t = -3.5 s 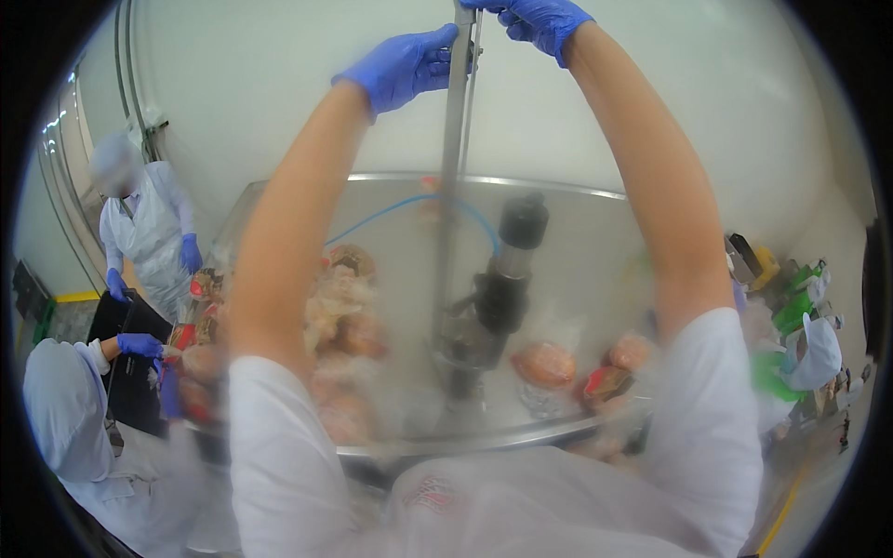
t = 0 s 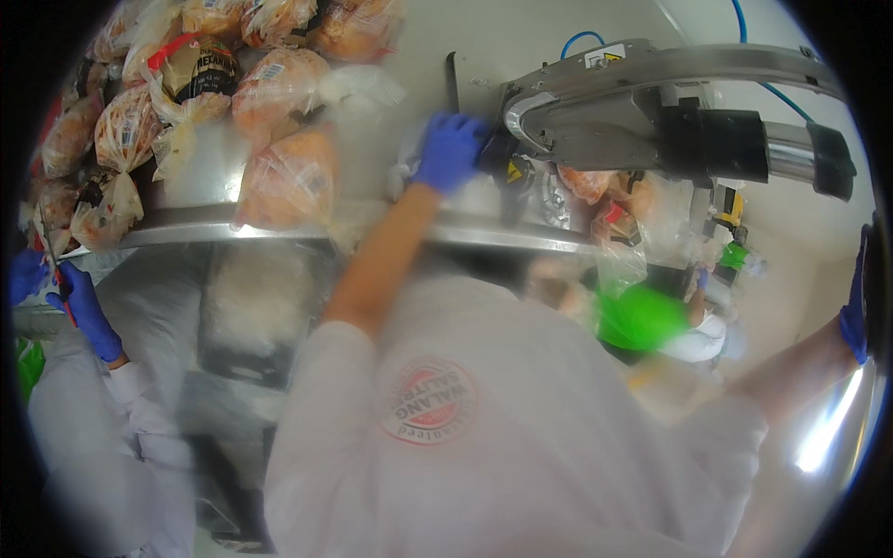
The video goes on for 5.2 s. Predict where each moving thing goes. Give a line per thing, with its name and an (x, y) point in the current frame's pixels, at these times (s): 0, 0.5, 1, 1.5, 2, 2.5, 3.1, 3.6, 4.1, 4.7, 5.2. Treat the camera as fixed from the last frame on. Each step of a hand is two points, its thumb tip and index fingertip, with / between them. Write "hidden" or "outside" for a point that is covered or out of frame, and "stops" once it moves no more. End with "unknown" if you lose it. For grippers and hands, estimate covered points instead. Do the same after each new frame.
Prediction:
left hand: (480, 154)/(484, 139) (448, 97)/(454, 90) unknown

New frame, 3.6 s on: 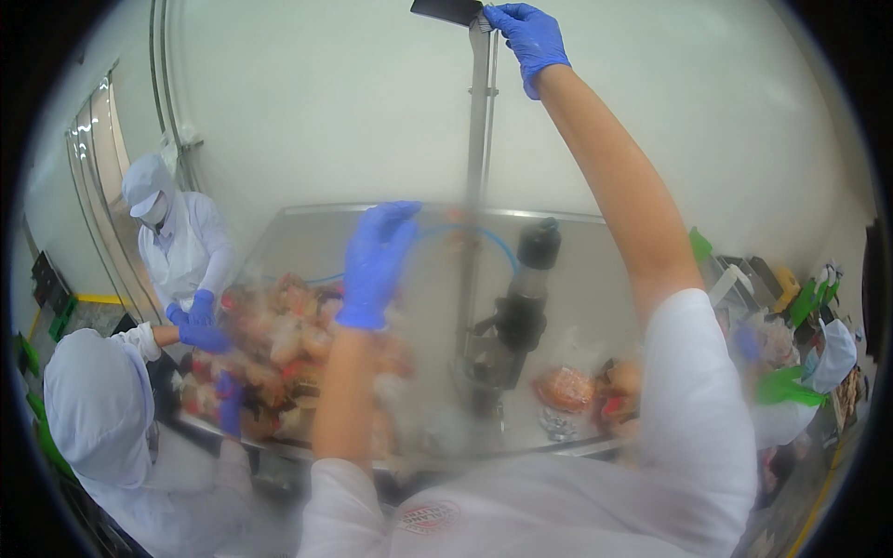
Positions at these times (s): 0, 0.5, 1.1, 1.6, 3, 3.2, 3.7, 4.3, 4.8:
left hand: (409, 225)/(409, 208) (408, 215)/(405, 195) (485, 34)/(481, 46) (476, 31)/(472, 40) (457, 42)/(457, 44) (457, 47)/(455, 48) (442, 57)/(444, 58) (444, 74)/(445, 73) (443, 90)/(443, 90)
right hand: (488, 8)/(485, 18) (488, 15)/(488, 21) (482, 21)/(483, 22) (478, 8)/(481, 10) outside outside outside (468, 14)/outside (458, 38)/(470, 35)

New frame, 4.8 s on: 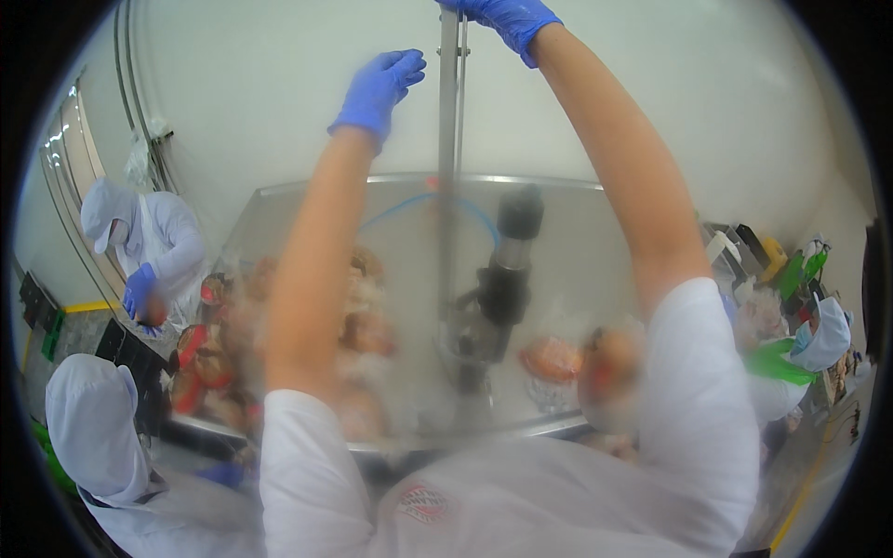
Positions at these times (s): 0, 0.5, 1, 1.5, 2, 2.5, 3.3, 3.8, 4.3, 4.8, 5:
strip of metal clips: hidden hidden hidden hidden (528, 389) (528, 362) (540, 332) (552, 297) (548, 285) (533, 77) outside
left hand: (419, 54)/(418, 54) (413, 253)/(409, 236) (425, 320)/(419, 310) (400, 328)/(391, 318) (396, 338)/(386, 328) (405, 352)/(398, 342) (386, 361)/(379, 351) (534, 323)/(538, 307) (542, 288)/(539, 273) (523, 85)/(507, 54) (425, 11)/outside
right hand: outside (602, 138)/(595, 126) (567, 391)/(573, 384) (547, 405)/(557, 385) (532, 391)/(534, 388) (534, 371)/(533, 367) (571, 341)/(569, 334) (562, 302)/(563, 290) (567, 294)/(562, 276) (554, 92)/(548, 74) outside

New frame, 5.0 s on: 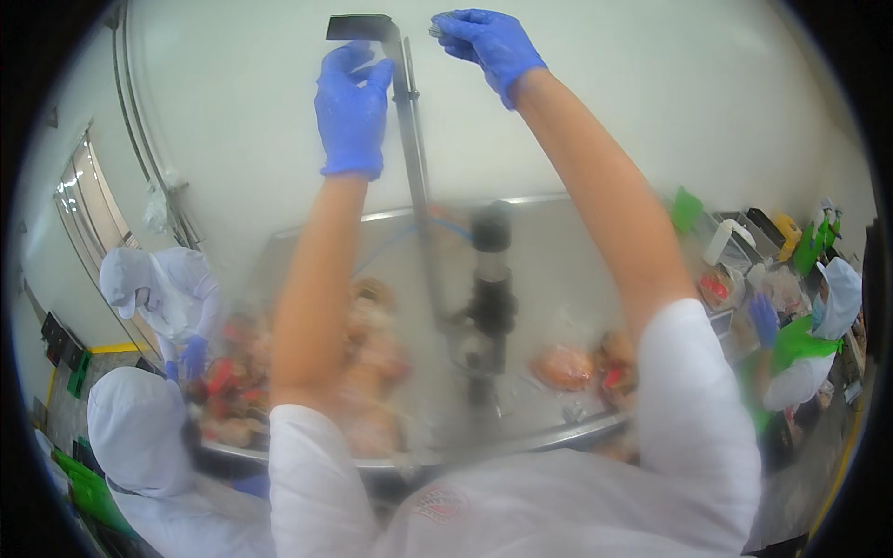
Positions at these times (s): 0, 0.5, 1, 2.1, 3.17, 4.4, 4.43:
strip of metal clips: (437, 29) (406, 23) (408, 21) hidden hidden hidden hidden
strip of metal clips: hidden hidden hidden hidden hidden (611, 357) (619, 334)
left hand: (389, 64)/(367, 49) (362, 95)/(350, 85) (362, 83)/(351, 73) (409, 37)/(410, 50) (373, 292)/(365, 273) (433, 377)/(421, 361) (431, 374)/(420, 359)
right hand: (442, 24)/(437, 23) (409, 14)/(407, 13) (407, 17)/(408, 17) (404, 23)/(407, 25) (606, 203)/(602, 190) (613, 363)/(611, 356) (620, 339)/(619, 332)

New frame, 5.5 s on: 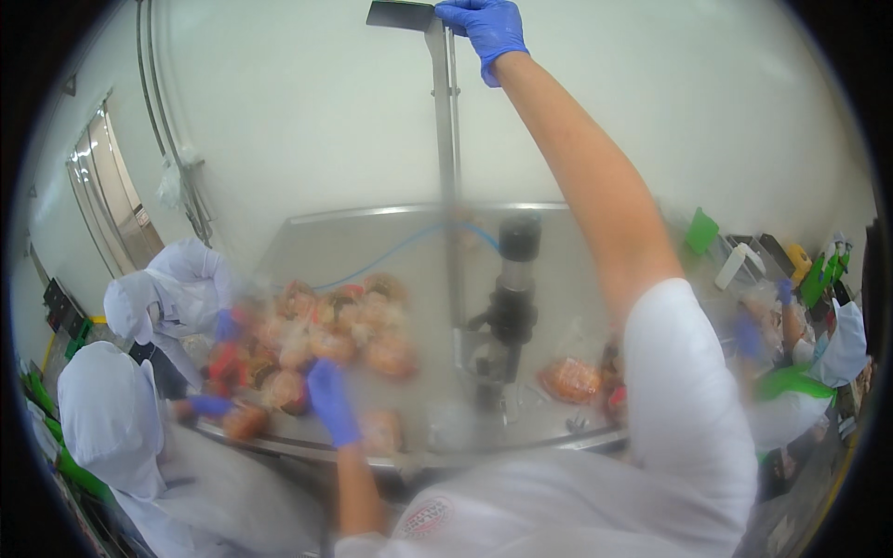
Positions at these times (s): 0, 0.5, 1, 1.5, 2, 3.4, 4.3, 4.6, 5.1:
strip of metal clips: hidden hidden hidden hidden (596, 416) (595, 426) (502, 82) hidden hidden
left hand: (336, 374)/(324, 362) (365, 411)/(354, 399) (432, 425)/(421, 409) (537, 427)/(538, 409) (562, 444)/(561, 438) (537, 466)/(540, 457) (480, 91)/(486, 97) (474, 77)/(481, 89) (463, 64)/(467, 77)
right hand: (442, 13)/(441, 11) (460, 109)/(465, 98) (609, 337)/(606, 327) (574, 457)/(578, 449) (600, 412)/(597, 410) (596, 423)/(596, 419) (512, 75)/(506, 74) (490, 73)/(487, 71) (473, 66)/(479, 68)

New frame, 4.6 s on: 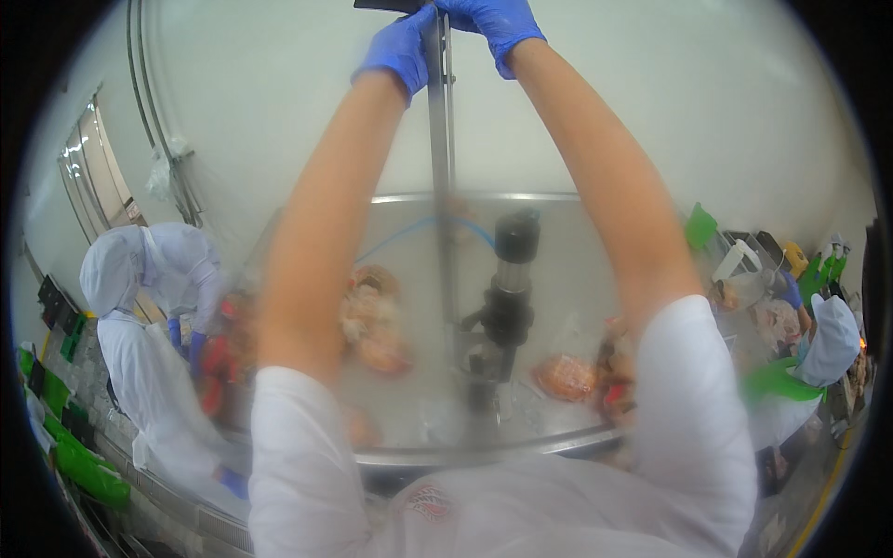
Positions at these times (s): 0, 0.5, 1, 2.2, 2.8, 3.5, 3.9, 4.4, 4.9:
left hand: (427, 8)/(435, 20) outside/(422, 11) (404, 35)/(408, 40) (390, 97)/(394, 92) (405, 216)/(405, 205) (400, 235)/(400, 224) (399, 256)/(398, 247) (406, 299)/(407, 291) (413, 360)/(414, 354)
right hand: outside outside/(434, 1) (413, 7)/(421, 15) (402, 88)/(403, 77) (395, 194)/(404, 179) (393, 200)/(396, 185) (408, 162)/(414, 141) (523, 275)/(528, 264) (521, 417)/(529, 397)

